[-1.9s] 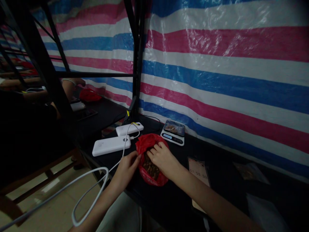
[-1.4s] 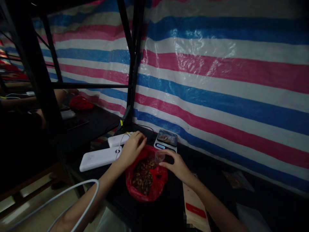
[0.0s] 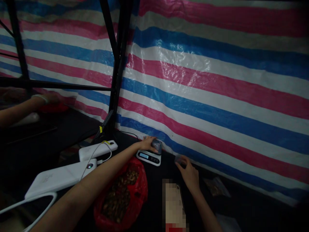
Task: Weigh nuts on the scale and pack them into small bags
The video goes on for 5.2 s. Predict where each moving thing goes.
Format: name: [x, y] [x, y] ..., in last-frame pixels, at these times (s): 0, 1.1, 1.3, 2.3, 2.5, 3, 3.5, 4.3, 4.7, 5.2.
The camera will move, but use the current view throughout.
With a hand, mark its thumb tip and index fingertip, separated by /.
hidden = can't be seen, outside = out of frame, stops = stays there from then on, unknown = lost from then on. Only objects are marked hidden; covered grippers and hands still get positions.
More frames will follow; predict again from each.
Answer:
small clear plastic cup: [180, 159] [177, 165] stops
small clear zip bag: [155, 144] [150, 145] [150, 145] [149, 149] [149, 154] [152, 157] [154, 166] [154, 167] [153, 168] [153, 170]
left hand: [157, 152]/[157, 139] [138, 137]/[140, 142] [138, 138]/[139, 142] [147, 145]/[147, 138] [149, 148]/[150, 146] [148, 151]/[146, 151] [149, 155]/[148, 156] [152, 156]/[150, 156] [153, 160]/[151, 159] [154, 162]/[153, 162]
right hand: [178, 162]/[180, 158] [180, 165]/[184, 159] [168, 154]/[168, 150] [155, 149]/[154, 150] [155, 156]/[153, 156] [158, 158]/[157, 155] [161, 161]/[161, 157] [161, 162]/[160, 162] [159, 164]/[159, 164] [159, 165]/[158, 164]

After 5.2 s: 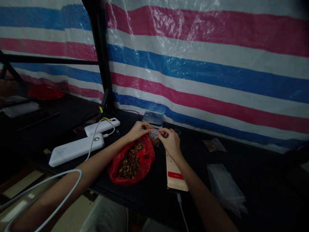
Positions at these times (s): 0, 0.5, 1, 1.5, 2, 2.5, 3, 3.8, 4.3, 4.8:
small clear zip bag: [154, 137] [155, 138] [155, 137] [166, 127] [214, 142] stops
small clear zip bag: hidden hidden hidden hidden hidden [230, 163] [149, 122] [150, 117] stops
left hand: [154, 130]/[153, 130] [155, 131]/[155, 131] [155, 130]/[155, 131] [149, 120]/[152, 124] [143, 125]/[137, 125] [142, 126]/[144, 126] [152, 130]/[152, 127] [146, 118]/[144, 123] [149, 120]/[149, 124] [149, 120]/[148, 125]
right hand: [159, 132]/[158, 132] [158, 133]/[157, 132] [159, 131]/[158, 131] [176, 120]/[174, 121] [230, 154]/[234, 150] [227, 168]/[227, 159] [153, 121]/[150, 114] [150, 122]/[148, 121] stops

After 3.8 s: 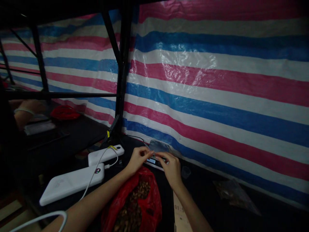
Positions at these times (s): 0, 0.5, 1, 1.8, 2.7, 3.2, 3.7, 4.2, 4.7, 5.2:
small clear zip bag: [157, 151] [157, 153] [156, 153] [156, 151] [156, 157] [153, 157] [154, 156] [154, 155] [158, 154] [164, 152]
left hand: [154, 152]/[151, 157] [156, 155]/[155, 159] [156, 155]/[155, 160] [156, 156]/[157, 161] [152, 163]/[159, 154] [157, 165]/[157, 151] [158, 164]/[158, 153] [156, 164]/[155, 150] [159, 161]/[158, 148] [169, 160]/[167, 149]
right hand: [158, 157]/[155, 155] [160, 157]/[156, 155] [158, 157]/[157, 155] [157, 157]/[155, 152] [159, 155]/[156, 154] [157, 155]/[156, 152] [159, 155]/[158, 150] [154, 157]/[154, 157] [157, 154]/[159, 156] [168, 152]/[167, 151]

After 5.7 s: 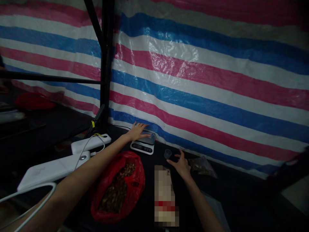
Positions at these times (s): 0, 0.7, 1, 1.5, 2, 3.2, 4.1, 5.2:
small clear plastic cup: [168, 154] [120, 176] [124, 167] hidden hidden [133, 160] [160, 136] [153, 129]
small clear zip bag: [148, 136] [141, 138] [141, 138] [141, 138] [141, 138] [141, 138] [149, 136] [148, 132]
red plastic bag of nuts: [118, 188] [120, 185] [120, 166] [120, 171] [118, 173] stops
left hand: [150, 135]/[148, 126] [127, 148]/[129, 147] [125, 143]/[125, 140] [122, 158]/[113, 153] [111, 182]/[96, 187] [126, 136]/[122, 135] [151, 139]/[151, 132] [150, 134]/[150, 128]
right hand: [169, 158]/[177, 149] [119, 185]/[124, 164] [126, 174]/[125, 162] [144, 166]/[137, 163] [137, 168]/[133, 165] [136, 164]/[137, 154] [158, 138]/[159, 134] [158, 132]/[154, 127]

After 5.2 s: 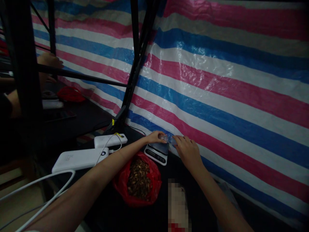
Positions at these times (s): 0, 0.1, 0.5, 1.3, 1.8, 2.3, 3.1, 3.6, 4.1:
small clear plastic cup: [172, 140] [169, 147] [147, 171] [148, 167] [148, 165] [174, 157] [172, 137] [162, 154] hidden
small clear zip bag: [164, 141] [161, 142] [157, 145] [157, 145] [157, 145] [163, 146] [163, 142] [161, 142] [157, 145]
left hand: [167, 143]/[166, 137] [165, 146]/[165, 137] [144, 147]/[144, 146] [133, 160]/[135, 163] [136, 139]/[131, 141] [164, 149]/[164, 142] [169, 142]/[170, 139] [160, 148]/[162, 138] [122, 179]/[105, 193]
right hand: [177, 144]/[173, 137] [173, 151]/[169, 143] [152, 176]/[147, 165] [143, 171]/[138, 163] [149, 171]/[147, 160] [174, 160]/[173, 154] [175, 137]/[172, 137] [165, 158]/[161, 151] [146, 157]/[141, 156]

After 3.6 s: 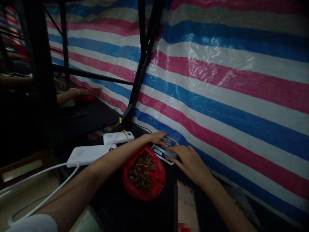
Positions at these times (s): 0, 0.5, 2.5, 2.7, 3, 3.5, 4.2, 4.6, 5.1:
small clear plastic cup: [169, 153] hidden [138, 172] [139, 174] [144, 169] [181, 147] [181, 136] [185, 137] [187, 169]
small clear zip bag: [168, 141] [164, 144] [164, 144] [164, 144] [164, 144] [169, 142] [172, 142] [170, 140] [175, 146]
red plastic bag of nuts: [143, 174] [143, 174] [138, 179] [140, 181] [135, 180] stops
left hand: [167, 147]/[169, 137] [129, 176]/[113, 188] [125, 152]/[132, 151] [133, 149]/[139, 151] [119, 153]/[122, 139] [171, 147]/[172, 138] [178, 143]/[180, 134] [176, 139]/[177, 133] [180, 150]/[181, 145]
right hand: [173, 158]/[168, 150] [152, 156]/[148, 155] [138, 180]/[133, 169] [140, 182]/[139, 168] [147, 177]/[146, 162] [181, 149]/[180, 143] [183, 139]/[179, 134] [193, 142]/[185, 133] [189, 175]/[184, 162]

